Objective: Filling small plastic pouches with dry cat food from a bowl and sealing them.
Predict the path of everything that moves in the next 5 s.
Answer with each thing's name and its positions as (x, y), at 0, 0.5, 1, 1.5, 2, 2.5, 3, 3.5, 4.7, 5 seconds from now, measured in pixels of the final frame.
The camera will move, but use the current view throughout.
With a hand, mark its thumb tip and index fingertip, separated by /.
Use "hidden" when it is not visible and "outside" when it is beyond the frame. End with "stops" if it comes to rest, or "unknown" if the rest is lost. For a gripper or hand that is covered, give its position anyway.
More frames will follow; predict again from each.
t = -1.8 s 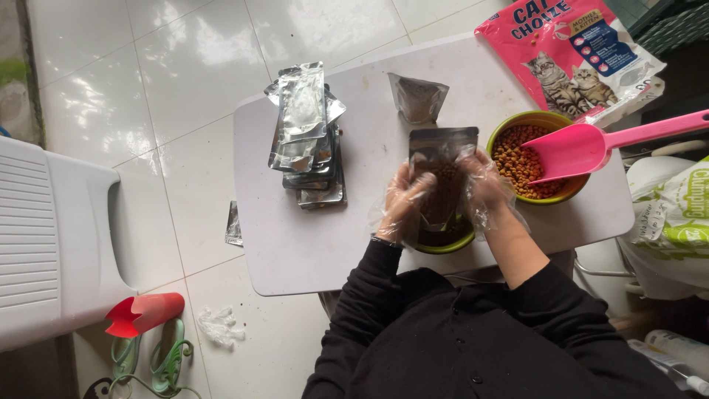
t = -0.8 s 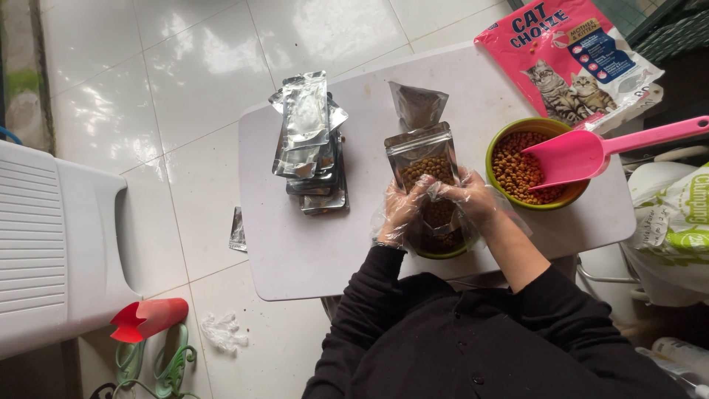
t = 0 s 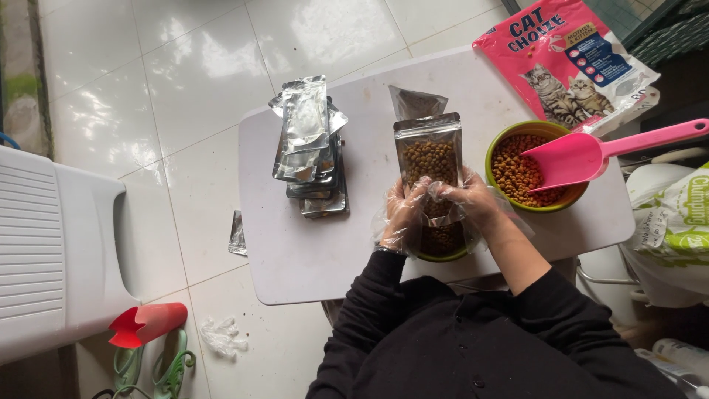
kibble-filled foil zip pouch: (432, 167) (436, 163) (432, 171) (441, 179) (437, 176) (421, 170) (438, 158) (440, 151) (429, 184) (427, 184)
left hand: (442, 174)/(429, 168) (447, 188)/(429, 184) (447, 181)/(428, 172) (446, 187)/(431, 178) (440, 178)/(427, 171) (420, 175)/(401, 156) (441, 173)/(415, 168) (441, 186)/(429, 193) (446, 193)/(439, 179) (429, 168)/(424, 170)
right hand: (437, 194)/(444, 176) (440, 180)/(447, 171) (440, 173)/(444, 173) (431, 177)/(435, 169) (437, 176)/(443, 176) (441, 209)/(444, 192) (442, 178)/(443, 173) (439, 167)/(441, 169) (427, 187)/(430, 184) (416, 198)/(423, 185)

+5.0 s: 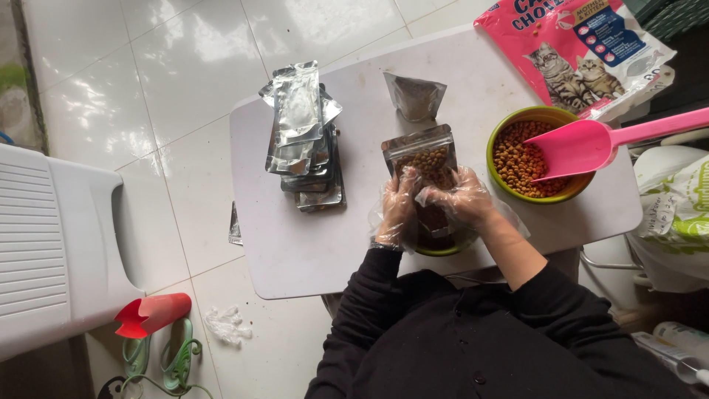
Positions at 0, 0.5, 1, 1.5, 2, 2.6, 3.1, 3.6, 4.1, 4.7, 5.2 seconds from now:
kibble-filled foil zip pouch: (425, 177) (435, 191) (433, 194) (439, 175) (420, 165) (441, 142) (435, 147) (397, 167) (394, 167) (383, 175) (409, 155)
left hand: (428, 161)/(423, 162) (438, 173)/(438, 172) (424, 166)/(425, 179) (422, 171)/(417, 165) (431, 165)/(425, 166) (448, 185)/(435, 195) (432, 171)/(413, 159) (392, 167)/(433, 149) (385, 164)/(374, 165) (330, 172)/(372, 132) (432, 172)/(418, 178)
right hand: (414, 192)/(421, 177) (426, 172)/(438, 175) (415, 177)/(426, 175) (433, 161)/(435, 158) (428, 179)/(432, 157) (429, 163)/(433, 152) (423, 177)/(431, 167) (422, 235)/(406, 177) (386, 233)/(393, 160) (461, 208)/(454, 170) (454, 201)/(441, 173)

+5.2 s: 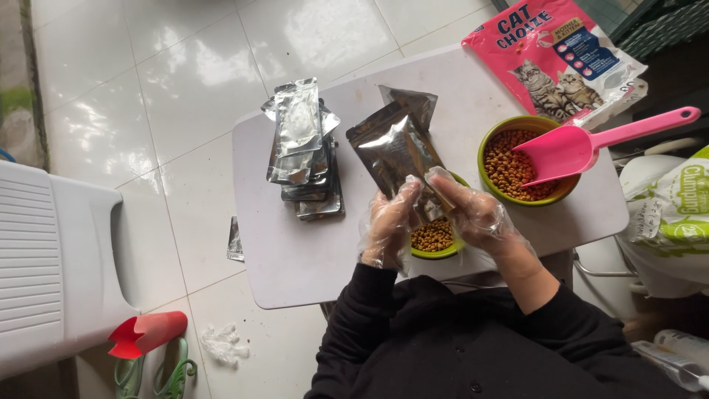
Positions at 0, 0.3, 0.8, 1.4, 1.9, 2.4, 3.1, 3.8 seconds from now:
kibble-filled foil zip pouch: (401, 161) (388, 167) (434, 212) (441, 219) (445, 214) (431, 198) (434, 204) (440, 199)
left hand: (423, 175)/(410, 182) (415, 176)/(403, 179) (428, 186)/(420, 165) (427, 164)/(429, 190) (440, 176)/(439, 179) (401, 167)/(409, 168) (403, 155)/(414, 166) (420, 167)/(428, 184)
right hand: (445, 204)/(432, 177) (465, 218)/(447, 188) (444, 183)/(452, 171) (444, 163)/(449, 178) (438, 173)/(448, 159) (456, 161)/(452, 154) (429, 164)/(439, 174) (434, 167)/(443, 166)

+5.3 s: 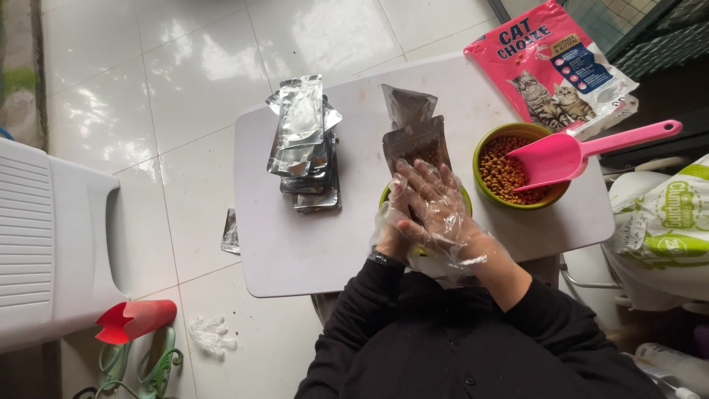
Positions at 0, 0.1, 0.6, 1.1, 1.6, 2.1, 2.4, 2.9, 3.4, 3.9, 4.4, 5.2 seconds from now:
kibble-filled foil zip pouch: (420, 161) (416, 161) (413, 175) (404, 178) (409, 168) (401, 144) (400, 134) (404, 138) (407, 135) (402, 132) stops
left hand: (406, 180)/(422, 163) (403, 177)/(422, 164) (397, 161)/(401, 160) (375, 154)/(380, 151) (384, 156)/(388, 158) (392, 166)/(391, 160) (377, 145)/(377, 141) (385, 139)/(384, 135) (388, 138)/(386, 137) (389, 132)/(374, 111) (391, 134)/(374, 113) (391, 167)/(384, 149)
right hand: (395, 226)/(391, 179) (393, 214)/(393, 162) (432, 181)/(427, 164) (412, 229)/(413, 208) (418, 222)/(416, 194) (401, 188)/(411, 174) (398, 163)/(407, 148) (413, 149)/(418, 143) (413, 139)/(422, 133) (432, 137)/(436, 127) (434, 122)/(440, 126) (431, 146)/(440, 139)

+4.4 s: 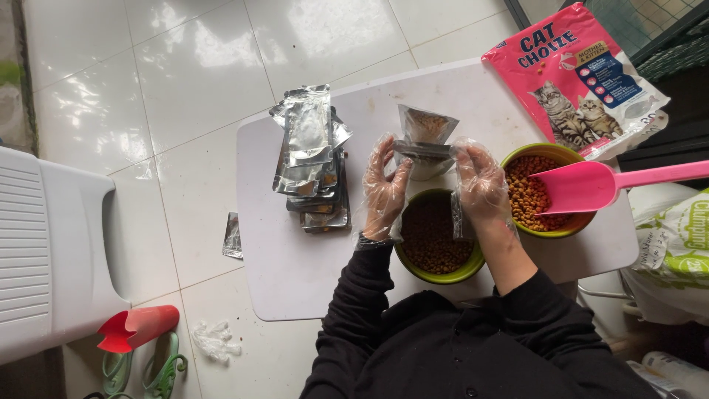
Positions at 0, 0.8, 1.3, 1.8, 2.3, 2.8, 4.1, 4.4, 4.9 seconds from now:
empty foil zip pouch: (308, 125) (308, 125) (308, 125) (308, 125) (308, 125) (308, 125) (442, 186) (447, 202) (441, 205)
left hand: (409, 160)/(391, 136) (406, 189)/(397, 168) (413, 229)/(399, 183) (411, 209)/(415, 250) (444, 222)/(440, 178) (332, 152)/(297, 135) (468, 262)/(412, 201) (422, 198)/(425, 185) (426, 189)/(431, 182)
right hand: (456, 145)/(460, 148) (449, 168)/(458, 159) (457, 206)/(463, 188) (384, 220)/(352, 229) (361, 212)/(364, 200) (343, 225)/(338, 189) (447, 182)/(452, 168) (475, 188)/(469, 170) (464, 197)/(465, 174)

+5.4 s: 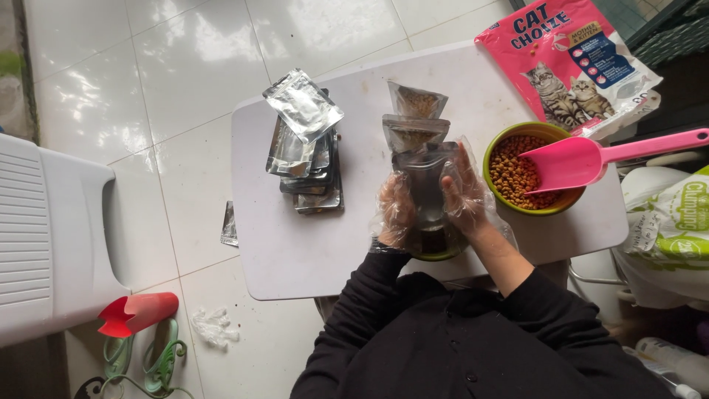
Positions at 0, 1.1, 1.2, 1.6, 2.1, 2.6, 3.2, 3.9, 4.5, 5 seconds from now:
empty foil zip pouch: (429, 188) (412, 190) (411, 192) (419, 198) (421, 198) (423, 197) (428, 198) (424, 191) (428, 197) (429, 198)
left hand: (401, 175)/(407, 170) (413, 169)/(402, 162) (420, 180)/(399, 155) (438, 177)/(416, 167) (434, 172)/(411, 159) (432, 163)/(405, 156) (424, 181)/(417, 163) (419, 179)/(415, 159) (420, 182)/(414, 165) (427, 177)/(419, 167)
right hand: (450, 179)/(462, 144) (429, 183)/(414, 170) (425, 191)/(422, 188) (425, 174)/(428, 169) (428, 169)/(427, 164) (437, 175)/(429, 163) (435, 169)/(427, 156) (434, 164)/(430, 153) (434, 163)/(430, 159) (425, 167)/(421, 158)

